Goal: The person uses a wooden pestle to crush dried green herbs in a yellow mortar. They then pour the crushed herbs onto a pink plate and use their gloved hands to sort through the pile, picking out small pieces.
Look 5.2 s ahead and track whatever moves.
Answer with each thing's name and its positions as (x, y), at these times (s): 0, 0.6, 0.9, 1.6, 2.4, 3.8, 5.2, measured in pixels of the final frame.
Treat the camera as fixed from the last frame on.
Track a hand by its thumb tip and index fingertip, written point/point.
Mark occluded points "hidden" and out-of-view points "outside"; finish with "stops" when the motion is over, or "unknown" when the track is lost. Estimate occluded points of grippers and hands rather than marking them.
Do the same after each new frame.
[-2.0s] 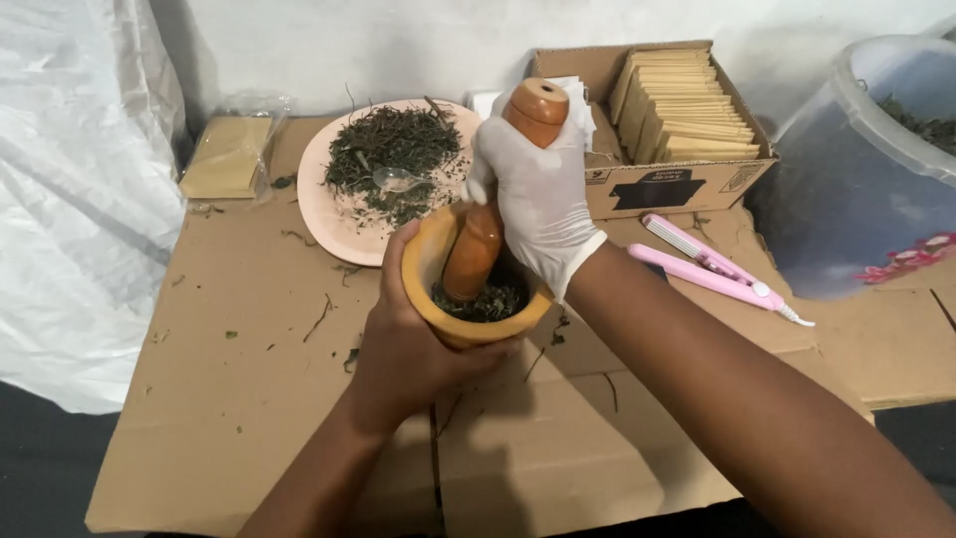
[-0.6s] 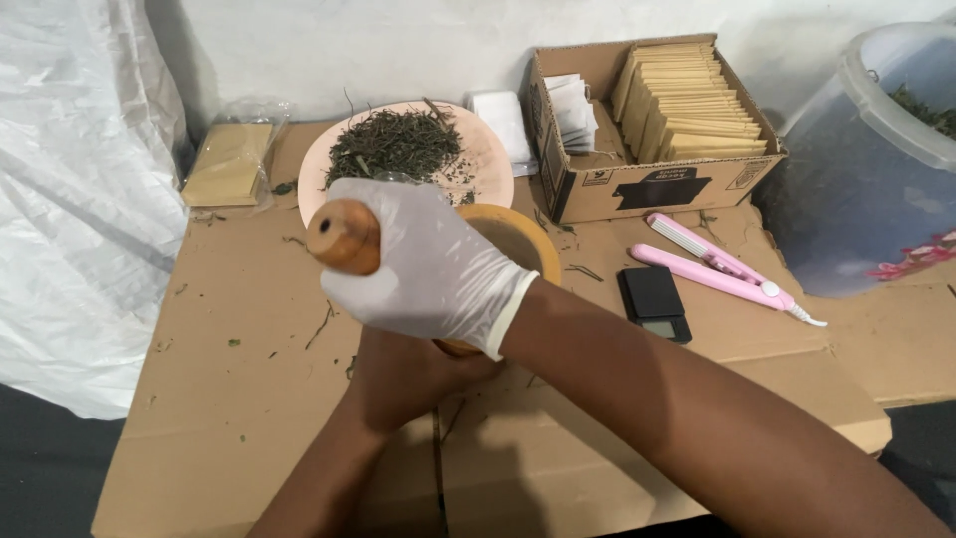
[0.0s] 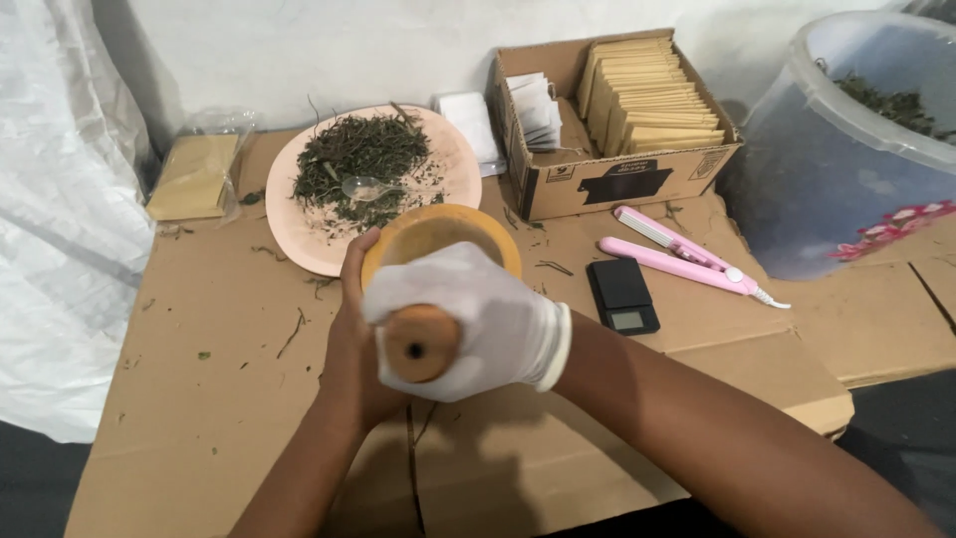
wooden pestle: (424, 326) (499, 237) (497, 238) (437, 207) (347, 281) (481, 175) (174, 203)
yellow mortar: (444, 269) (440, 281) (442, 278) (442, 280) (461, 262) (436, 289) (397, 307)
left hand: (428, 302)/(380, 232) (481, 343)/(379, 223) (482, 347)/(375, 227) (482, 345)/(382, 224) (444, 321)/(400, 255) (458, 299)/(383, 182) (238, 190)/(230, 120)
right hand: (386, 341)/(382, 327) (476, 203)/(493, 199) (455, 213)/(480, 215) (413, 164)/(429, 161) (308, 301)/(324, 296) (524, 60)/(530, 94) (298, 233)/(298, 157)

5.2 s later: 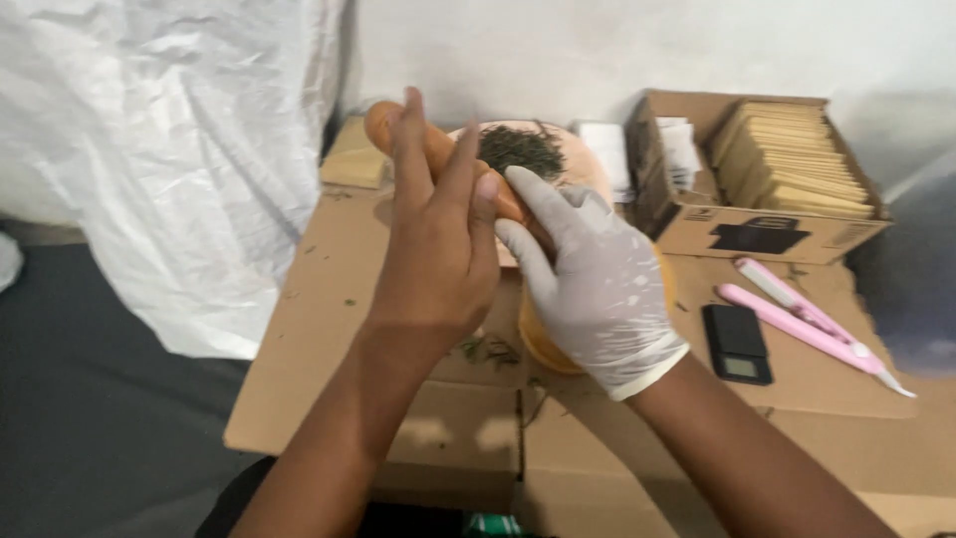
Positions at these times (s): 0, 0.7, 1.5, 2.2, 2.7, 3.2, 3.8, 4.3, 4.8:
wooden pestle: (466, 182) (358, 233) (341, 277) (327, 313) stops
yellow mortar: (575, 314) (575, 314) (575, 314) (575, 314) (575, 314) (556, 287) (503, 254) (447, 255) (411, 263)
crushed green herbs: (598, 299) (598, 299) (598, 299) (598, 299) (598, 299) (548, 297) (494, 261) (453, 258) (418, 268)
left hand: (490, 180)/(483, 122) (373, 236)/(366, 210) (379, 204)/(383, 178) (612, 263)/(604, 210) (542, 244)/(555, 215) (578, 361)/(504, 191) (526, 328)/(459, 182) (471, 301)/(396, 179) (427, 318)/(337, 170)
right hand: (508, 224)/(522, 162) (349, 307)/(357, 287) (383, 285)/(383, 210) (594, 265)/(582, 204) (542, 241)/(543, 206) (571, 246)/(564, 209) (596, 219)/(561, 206) (513, 215)/(486, 241) (485, 231)/(449, 225)

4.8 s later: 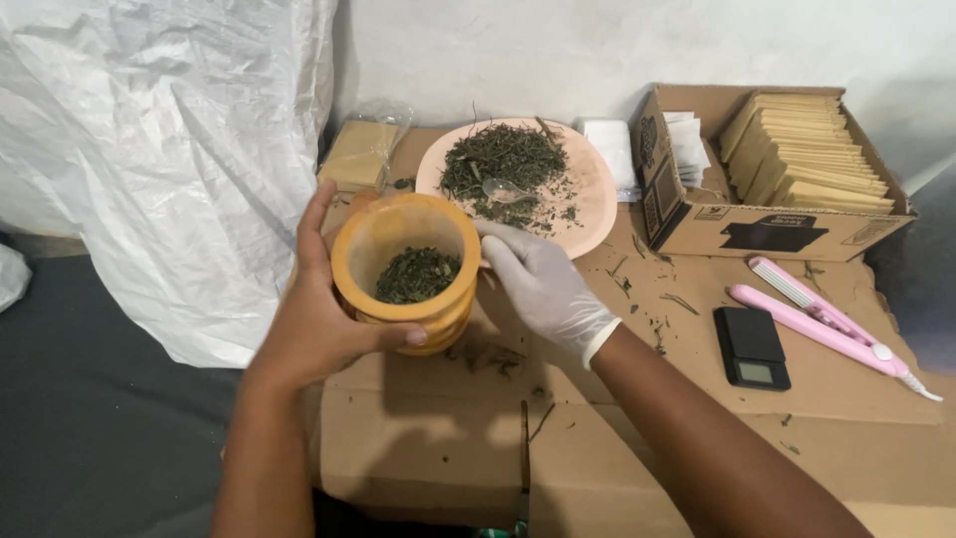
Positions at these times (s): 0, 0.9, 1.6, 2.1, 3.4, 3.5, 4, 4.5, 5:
pink plate: (515, 191) (512, 189) (564, 270) (575, 309) (583, 313) stops
left hand: (426, 330)/(329, 178) (551, 263)/(550, 195) (549, 290)/(534, 229) (550, 284)/(536, 233) (551, 285)/(538, 238) (549, 284)/(535, 239) (565, 260)/(535, 228) (550, 276)/(541, 242) (538, 259)/(532, 222)
right hand: (485, 237)/(448, 231) (566, 266)/(565, 263) (633, 360)/(638, 345) (638, 391)/(644, 360) (617, 286)/(630, 242) (625, 287)/(635, 242) (638, 280)/(649, 239) (608, 288)/(616, 241) (596, 269)/(586, 226)

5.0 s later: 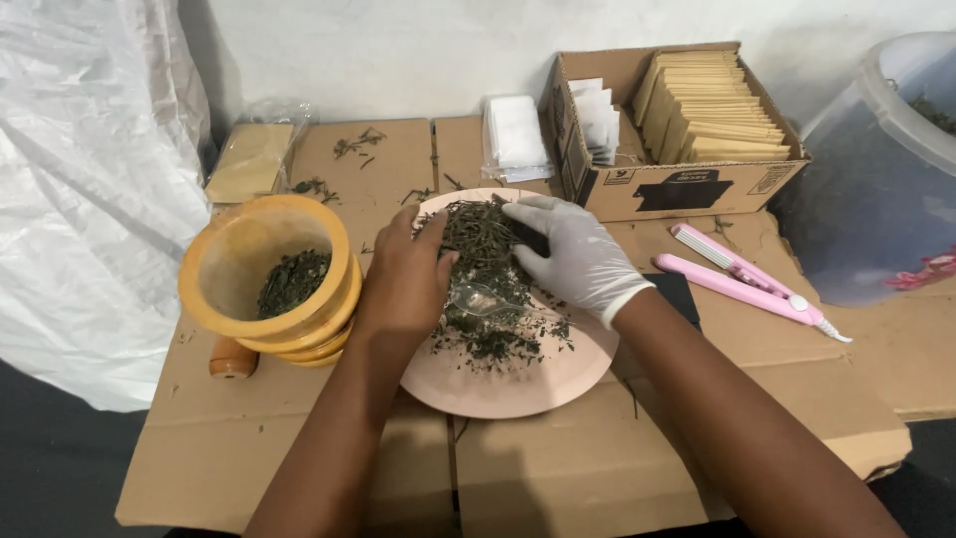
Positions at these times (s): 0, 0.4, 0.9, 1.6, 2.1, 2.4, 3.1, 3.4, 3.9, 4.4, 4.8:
clear plastic spoon: (490, 305) (490, 305) (490, 302) (491, 256) (479, 262) (484, 262) (529, 255) (542, 264) (525, 257) (474, 263) (484, 251)
left hand: (450, 251)/(441, 212) (455, 247)/(450, 210) (460, 257)/(470, 230) (432, 238)/(459, 203) (435, 232)/(459, 200) (439, 235)/(462, 204) (447, 251)/(471, 217) (441, 240)/(467, 205) (439, 235)/(465, 201) (441, 236)/(465, 202) (447, 239)/(468, 204)
right hand: (517, 252)/(501, 209) (492, 253)/(493, 202) (519, 320)/(533, 305) (526, 267)/(519, 260) (514, 272)/(501, 260) (532, 271)/(519, 258) (567, 270)/(558, 260) (578, 270)/(572, 260) (563, 265)/(548, 251) (502, 276)/(491, 265) (511, 268)/(503, 240)

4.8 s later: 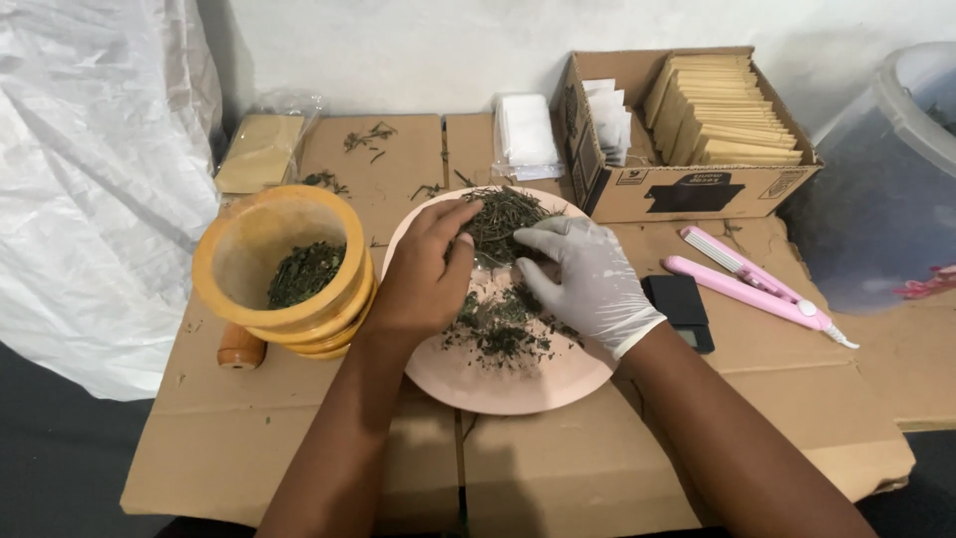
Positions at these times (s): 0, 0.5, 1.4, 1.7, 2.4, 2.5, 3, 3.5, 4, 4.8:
yellow mortar: (284, 271) (284, 271) (307, 269) (275, 235) (439, 168) (447, 166) (445, 169) (445, 166) (466, 172) (467, 185)
clear plastic spoon: (496, 247) hidden hidden hidden (476, 260) (476, 260) hidden hidden hidden hidden
crushed green herbs: (306, 275) (306, 275) (306, 275) (291, 247) (436, 160) (447, 166) (438, 186) hidden hidden hidden
left hand: (462, 233)/(483, 199) (479, 230)/(480, 167) (269, 240)/(255, 191) (223, 202)/(191, 134) (380, 102)/(436, 132) (395, 111)/(424, 130) (409, 142)/(375, 139) (422, 150)/(363, 134) (454, 167)/(385, 135) (422, 145)/(400, 158)
right hand: (522, 265)/(514, 236) (503, 229)/(506, 185) (331, 232)/(322, 202) (334, 188)/(300, 161) (475, 144)/(468, 94) (491, 155)/(483, 107) (458, 221)/(444, 173) (422, 198)/(435, 191) (434, 216)/(454, 210) (427, 236)/(444, 224)

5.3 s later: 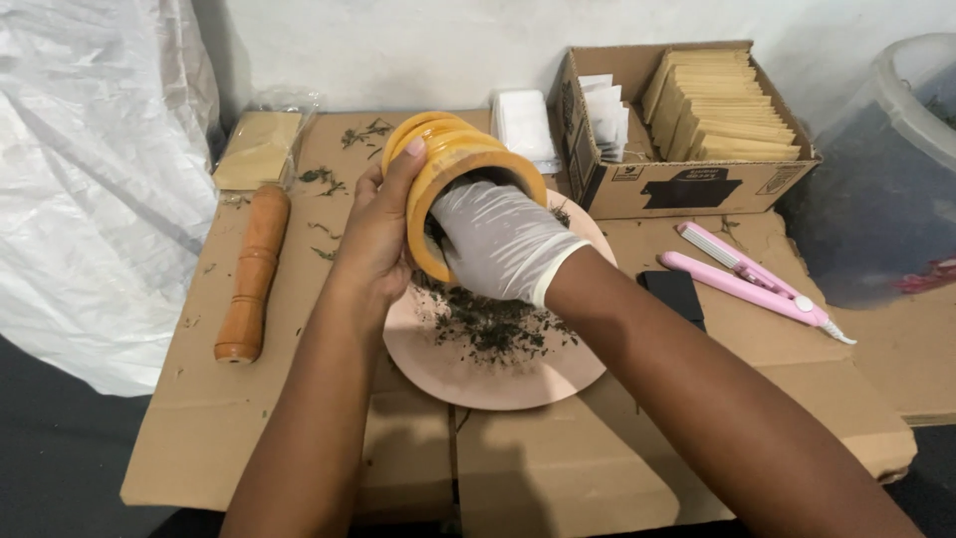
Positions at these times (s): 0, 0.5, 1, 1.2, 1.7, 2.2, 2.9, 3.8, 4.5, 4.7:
yellow mortar: (462, 188) (469, 195) (459, 192) (456, 193) (455, 196) (457, 190) (487, 211) (487, 212) (484, 184) (483, 150)
crushed green herbs: hidden (452, 244) (474, 291) (474, 307) (492, 333) stops
left hand: (418, 145)/(396, 162) (432, 154)/(402, 163) (433, 156)/(391, 155) (423, 158)/(388, 161) (397, 135)/(430, 142) (407, 143)/(393, 159) (512, 245)/(405, 141) (491, 247)/(402, 147) (379, 153)/(457, 138) (406, 162)/(417, 104)
right hand: (427, 248)/(447, 239) (451, 258)/(459, 250) (502, 316)/(475, 295) (507, 334)/(475, 301) (494, 290)/(490, 287) (461, 231)/(454, 230) (547, 307)/(515, 283) (522, 299)/(503, 269) (524, 246)/(565, 118) (536, 221)/(565, 92)

